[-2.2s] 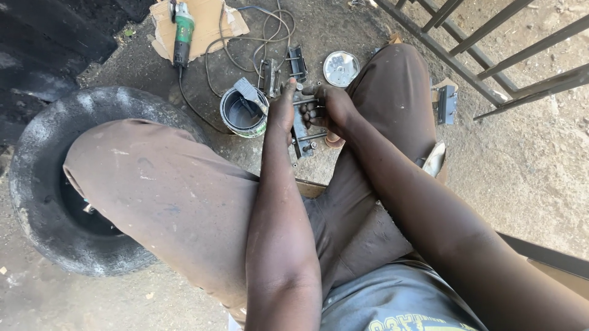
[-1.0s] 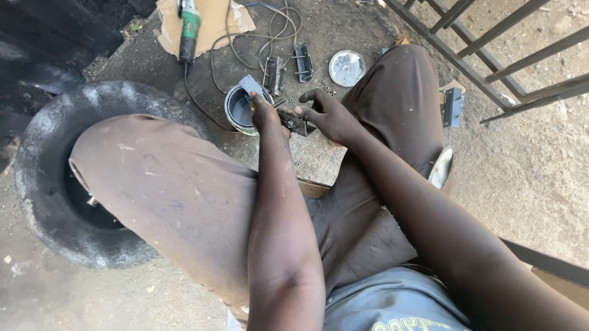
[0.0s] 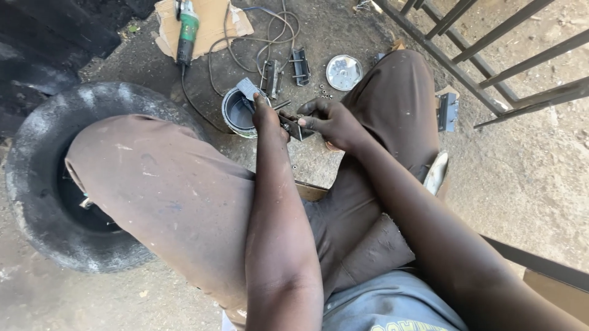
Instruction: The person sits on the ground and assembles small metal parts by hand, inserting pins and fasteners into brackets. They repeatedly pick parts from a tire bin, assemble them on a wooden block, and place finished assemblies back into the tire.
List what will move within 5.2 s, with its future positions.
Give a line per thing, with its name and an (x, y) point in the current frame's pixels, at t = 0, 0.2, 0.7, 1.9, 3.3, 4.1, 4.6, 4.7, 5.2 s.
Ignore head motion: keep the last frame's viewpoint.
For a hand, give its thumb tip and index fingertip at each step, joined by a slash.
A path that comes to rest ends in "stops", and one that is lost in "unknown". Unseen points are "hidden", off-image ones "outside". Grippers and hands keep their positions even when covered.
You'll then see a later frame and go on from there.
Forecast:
left hand: (255, 94)/(272, 110) (255, 95)/(273, 109) (255, 92)/(260, 101) (254, 92)/(256, 99) (264, 88)/(269, 95) (261, 92)/(271, 109) (271, 96)/(280, 106) (275, 98)/(279, 107) (308, 108)/(288, 92)
right hand: (300, 118)/(303, 107) (304, 114)/(306, 104) (305, 127)/(295, 115) (301, 129)/(292, 118) (297, 129)/(298, 125) (303, 133)/(303, 128) (315, 125)/(312, 124) (319, 117)/(313, 117) (316, 97)/(307, 86)

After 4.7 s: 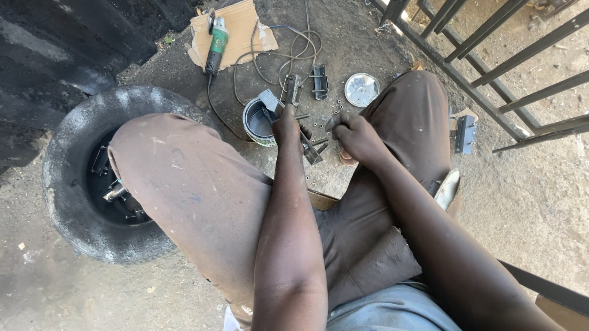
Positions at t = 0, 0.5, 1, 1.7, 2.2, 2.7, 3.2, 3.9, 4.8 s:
steel bracket with bolts: (302, 138) (312, 128) (312, 130) (315, 130) (315, 131) (316, 133) (315, 133) (308, 139) (347, 69)
left hand: (294, 109)/(297, 118) (325, 120)/(308, 104) (327, 121)/(311, 104) (334, 117)/(317, 106) (331, 117)/(317, 107) (332, 120)/(318, 107) (324, 119)/(308, 106) (298, 104)/(300, 121) (328, 76)/(325, 87)
right hand: (335, 129)/(330, 129) (334, 110)/(326, 100) (337, 108)/(329, 101) (330, 105)/(329, 104) (331, 106)/(327, 99) (330, 110)/(327, 105) (331, 106)/(328, 106) (307, 133)/(312, 135) (329, 90)/(333, 96)

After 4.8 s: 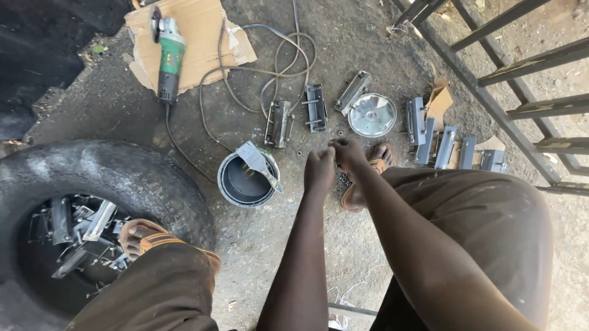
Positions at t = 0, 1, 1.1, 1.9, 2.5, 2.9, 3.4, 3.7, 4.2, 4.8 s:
steel bracket with bolts: hidden hidden hidden (126, 223) (7, 258) outside (252, 327) (344, 274) (328, 275) (323, 286)
left hand: (334, 148)/(329, 154) (247, 71)/(230, 94) (179, 79)/(160, 94) (137, 211)/(130, 230) outside/(2, 254) outside unknown
right hand: (331, 141)/(335, 143) (298, 165)/(296, 164) (289, 171)/(287, 170) (94, 234)/(100, 227) (9, 274)/(26, 219) outside (248, 296)/(237, 279) (368, 263)/(359, 257) (354, 252)/(352, 249) (339, 246)/(341, 237)

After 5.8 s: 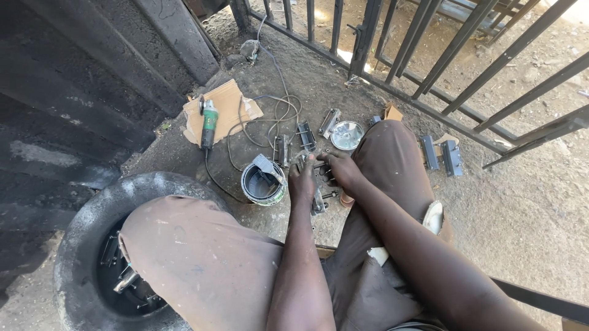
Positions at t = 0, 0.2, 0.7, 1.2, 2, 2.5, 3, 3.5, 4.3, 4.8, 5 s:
steel bracket with bolts: (311, 184) (312, 185) (311, 186) (313, 186) (314, 188) (298, 188) (297, 186) (296, 185) (303, 186) stops
left hand: (311, 158)/(302, 166) (310, 158)/(303, 167) (308, 159)/(303, 168) (310, 159)/(307, 170) (309, 160)/(306, 170) (280, 164)/(289, 177) (281, 162)/(290, 176) (280, 161)/(291, 176) (284, 160)/(291, 178) stops
right hand: (321, 158)/(316, 160) (320, 160)/(315, 160) (322, 163)/(317, 160) (320, 164)/(315, 162) (322, 161)/(317, 162) (312, 178)/(315, 171) (319, 165)/(321, 162) (317, 174)/(320, 168) (314, 177)/(315, 170) (318, 177)/(312, 172) (318, 178)/(312, 174)

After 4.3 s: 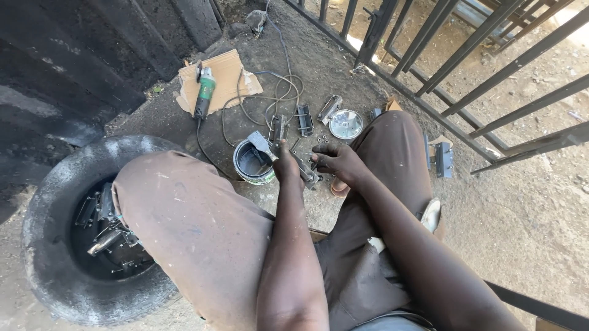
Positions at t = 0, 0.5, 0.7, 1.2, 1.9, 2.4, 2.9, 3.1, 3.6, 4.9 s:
left hand: (283, 136)/(287, 156) (284, 137)/(289, 157) (284, 137)/(290, 156) (285, 137)/(288, 153) (285, 135)/(287, 151) (285, 135)/(286, 149) (286, 134)/(287, 148) (287, 133)/(287, 148) (271, 137)/(290, 146) (261, 141)/(290, 143)
right hand: (311, 158)/(312, 151) (315, 157)/(309, 152) (315, 158)/(309, 154) (314, 158)/(308, 154) (316, 158)/(309, 154) (318, 159)/(310, 153) (318, 159)/(310, 152) (319, 158)/(310, 152) (326, 144)/(324, 148) (316, 161)/(315, 154)

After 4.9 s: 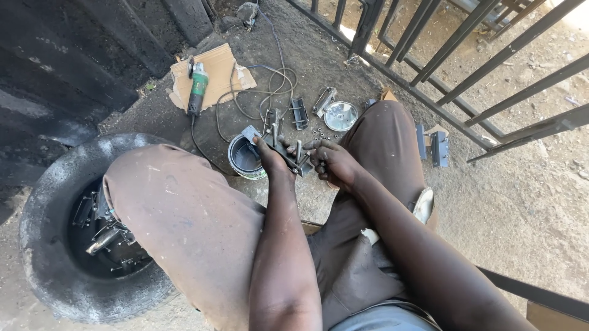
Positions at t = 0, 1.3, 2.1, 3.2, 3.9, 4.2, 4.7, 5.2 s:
steel bracket with bolts: (283, 155) (288, 157) (289, 157) (305, 164) stops
left hand: (256, 137)/(285, 138) (264, 133)/(292, 137) (266, 132)/(294, 137) (307, 129)/(314, 146) stops
right hand: (311, 156)/(310, 148) (312, 158)/(309, 152) (311, 159)/(309, 155) (329, 135)/(317, 130) stops

